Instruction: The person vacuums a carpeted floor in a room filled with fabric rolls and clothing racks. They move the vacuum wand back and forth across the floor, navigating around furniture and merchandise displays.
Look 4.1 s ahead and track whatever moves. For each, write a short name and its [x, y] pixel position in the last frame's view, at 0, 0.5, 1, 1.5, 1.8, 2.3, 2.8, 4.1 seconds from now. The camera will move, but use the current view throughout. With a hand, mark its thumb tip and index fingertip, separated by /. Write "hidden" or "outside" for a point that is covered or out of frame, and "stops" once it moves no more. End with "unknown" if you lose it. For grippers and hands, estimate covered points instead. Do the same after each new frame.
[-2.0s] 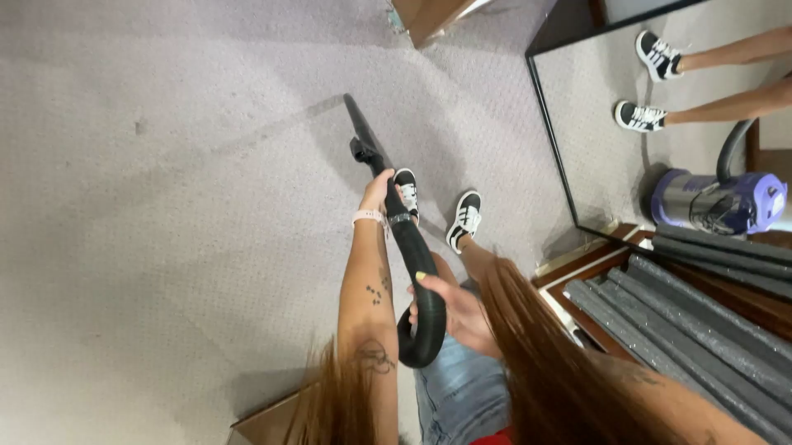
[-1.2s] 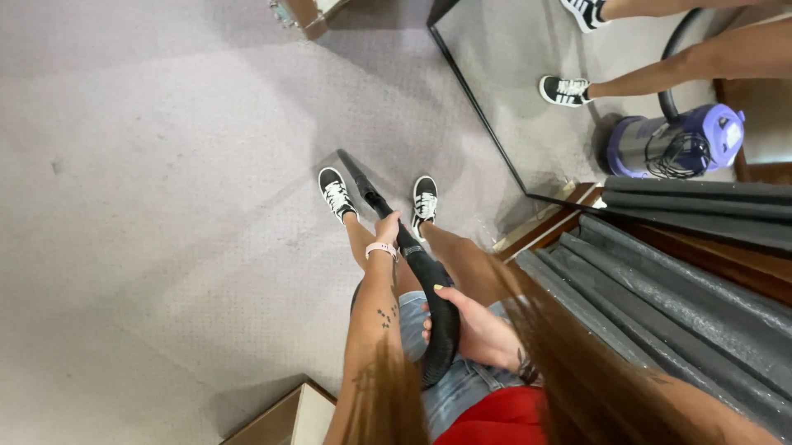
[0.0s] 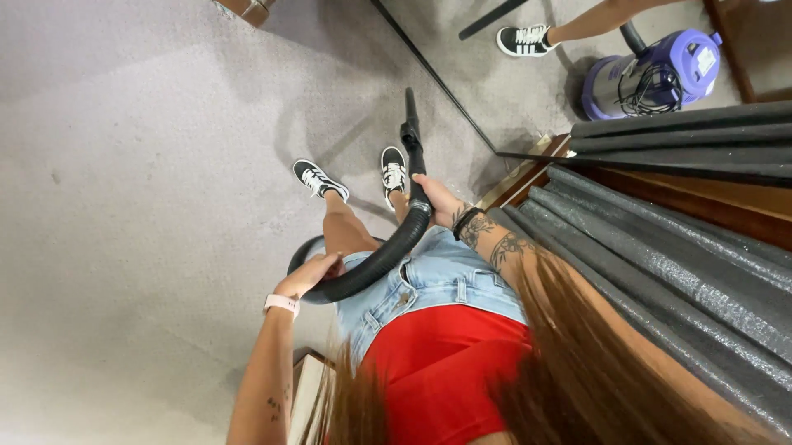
black vacuum wand with hose: [420, 204] [432, 194] [497, 225] [505, 259] [500, 263] [464, 242] [449, 218] [463, 227]
left hand: [346, 254]/[349, 273] [302, 293]/[319, 319] [378, 248]/[364, 279] [403, 237]/[374, 258] [398, 238]/[369, 256] [352, 248]/[339, 271] [334, 260]/[333, 282] [337, 258]/[332, 275]
right hand: [411, 178]/[409, 192] [424, 171]/[420, 180] [482, 198]/[475, 207] [494, 236]/[486, 244] [490, 242]/[478, 250] [453, 223]/[453, 226] [440, 197]/[445, 193] [447, 206]/[447, 219]

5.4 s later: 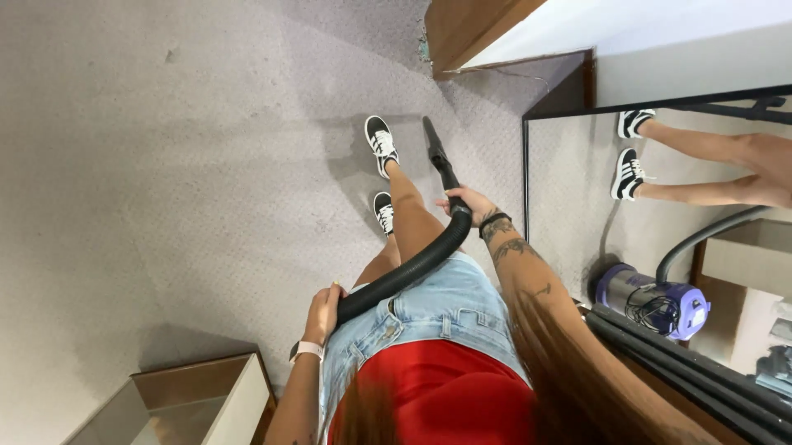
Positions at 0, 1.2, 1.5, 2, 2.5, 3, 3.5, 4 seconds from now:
black vacuum wand with hose: [459, 209] [420, 83] [406, 83] [389, 78] [351, 177] [302, 279] [305, 275] [326, 221]
purple vacuum canister: hidden hidden hidden [368, 352] [373, 359] [359, 334] stops
left hand: [338, 281]/[349, 300] [306, 183]/[310, 224] [303, 182]/[324, 220] [281, 182]/[313, 227] [276, 307]/[303, 333] [262, 418]/[288, 444] [269, 415]/[302, 421] [274, 361]/[303, 375]
right hand: [445, 195]/[449, 187] [405, 64]/[412, 66] [398, 75]/[402, 80] [392, 87]/[396, 99] [352, 162]/[361, 167] [300, 261]/[309, 259] [296, 267]/[306, 270] [324, 205]/[335, 209]

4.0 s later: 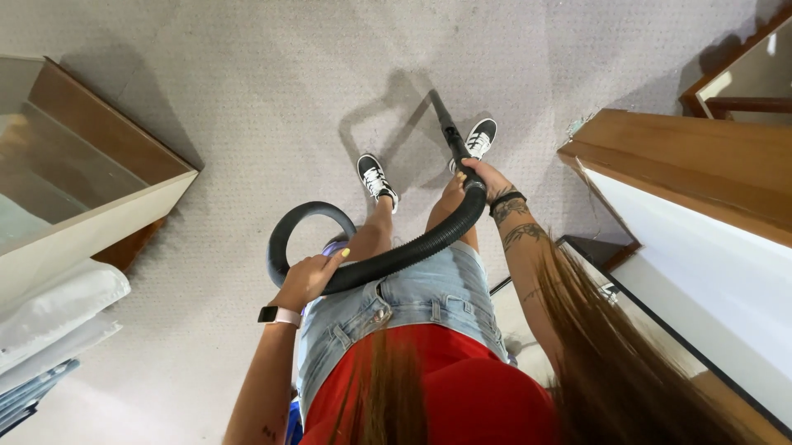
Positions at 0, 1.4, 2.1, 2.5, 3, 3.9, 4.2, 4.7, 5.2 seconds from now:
black vacuum wand with hose: [474, 184] [430, 186] [425, 186] [441, 207] [427, 173] [544, 160] [596, 180] [654, 158] [666, 115]
left hand: [346, 250]/[333, 274] [307, 274]/[305, 295] [304, 272]/[303, 296] [305, 258]/[303, 278] [306, 290]/[309, 269] [434, 191]/[403, 216] [511, 163]/[469, 187] [590, 115]/[539, 146] [588, 20]/[560, 55]
right hand: [458, 159]/[458, 171] [417, 164]/[423, 170] [412, 162]/[419, 169] [428, 185]/[429, 196] [415, 144]/[435, 139] [531, 136]/[535, 136] [564, 160]/[557, 162] [614, 141]/[603, 151] [631, 110]/[615, 121]

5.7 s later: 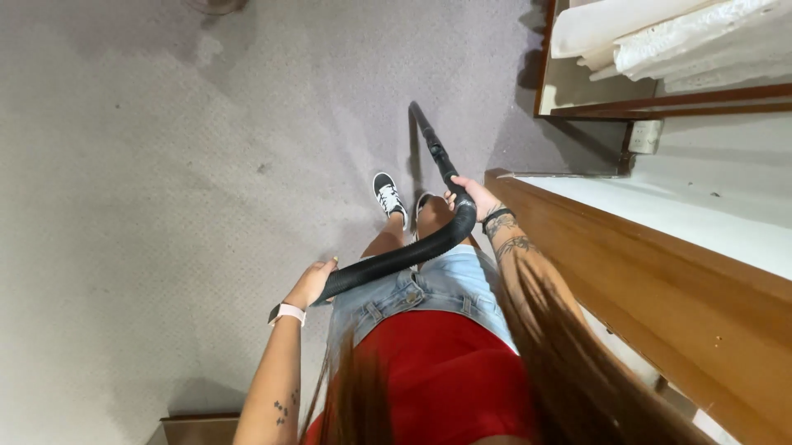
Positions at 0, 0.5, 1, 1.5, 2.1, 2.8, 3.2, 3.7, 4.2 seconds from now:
black vacuum wand with hose: [464, 201] [490, 163] [530, 130] [533, 157] [533, 162] [537, 175] [538, 167] [528, 112] [546, 136]
left hand: [343, 264]/[345, 284] [356, 207]/[354, 236] [421, 153]/[403, 189] [435, 146]/[411, 184] [415, 158]/[396, 193] [438, 155]/[417, 190] [437, 154]/[415, 187] [431, 151]/[415, 184] [456, 130]/[434, 173]
right hand: [449, 178]/[446, 191] [480, 141]/[474, 157] [513, 117]/[511, 122] [507, 152]/[503, 163] [514, 147]/[519, 153] [520, 168]/[511, 182] [514, 159]/[509, 169] [501, 103]/[509, 105] [510, 139]/[508, 149]

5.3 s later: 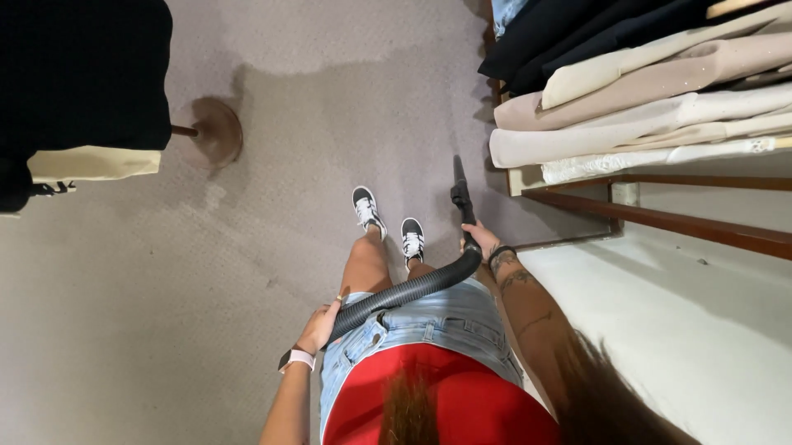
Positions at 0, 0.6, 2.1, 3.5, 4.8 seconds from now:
black vacuum wand with hose: [471, 247] [436, 187] outside outside outside
left hand: [345, 297]/[345, 316] [296, 211]/[300, 237] outside outside outside
right hand: [460, 224]/[477, 221] [431, 178]/[446, 184] outside outside outside

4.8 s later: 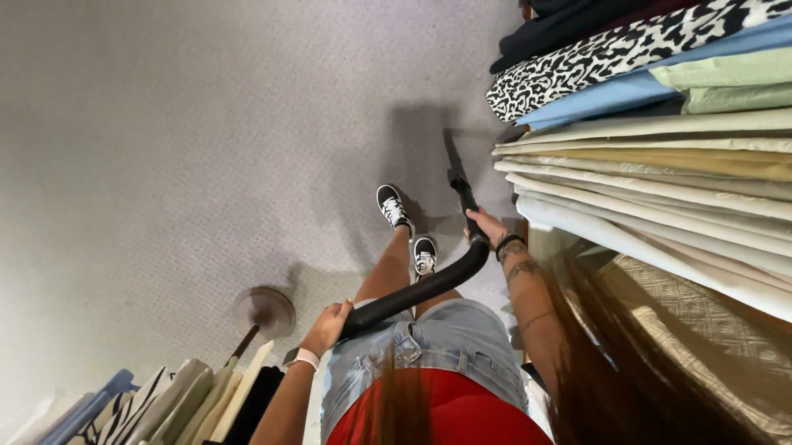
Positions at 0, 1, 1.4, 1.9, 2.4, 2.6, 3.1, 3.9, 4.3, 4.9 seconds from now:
black vacuum wand with hose: [478, 239] [494, 106] [515, 42] outside outside outside outside [450, 133] [453, 188] [513, 246]
purple vacuum canister: hidden hidden hidden hidden hidden [377, 77] [365, 142] [353, 273] [363, 306] [389, 331]
left hand: [352, 296]/[351, 311] [353, 167]/[351, 199] [364, 108]/[369, 138] [366, 60]/[367, 97] outside [423, 57]/[399, 47] [396, 107]/[390, 92] [359, 313]/[352, 316] [374, 371]/[366, 375] [438, 421]/[436, 421]
right hand: [463, 210]/[475, 207] [486, 84]/[483, 89] [500, 22]/[495, 32] outside outside outside outside [437, 121]/[440, 106] [441, 166]/[446, 149] [487, 222]/[493, 201]

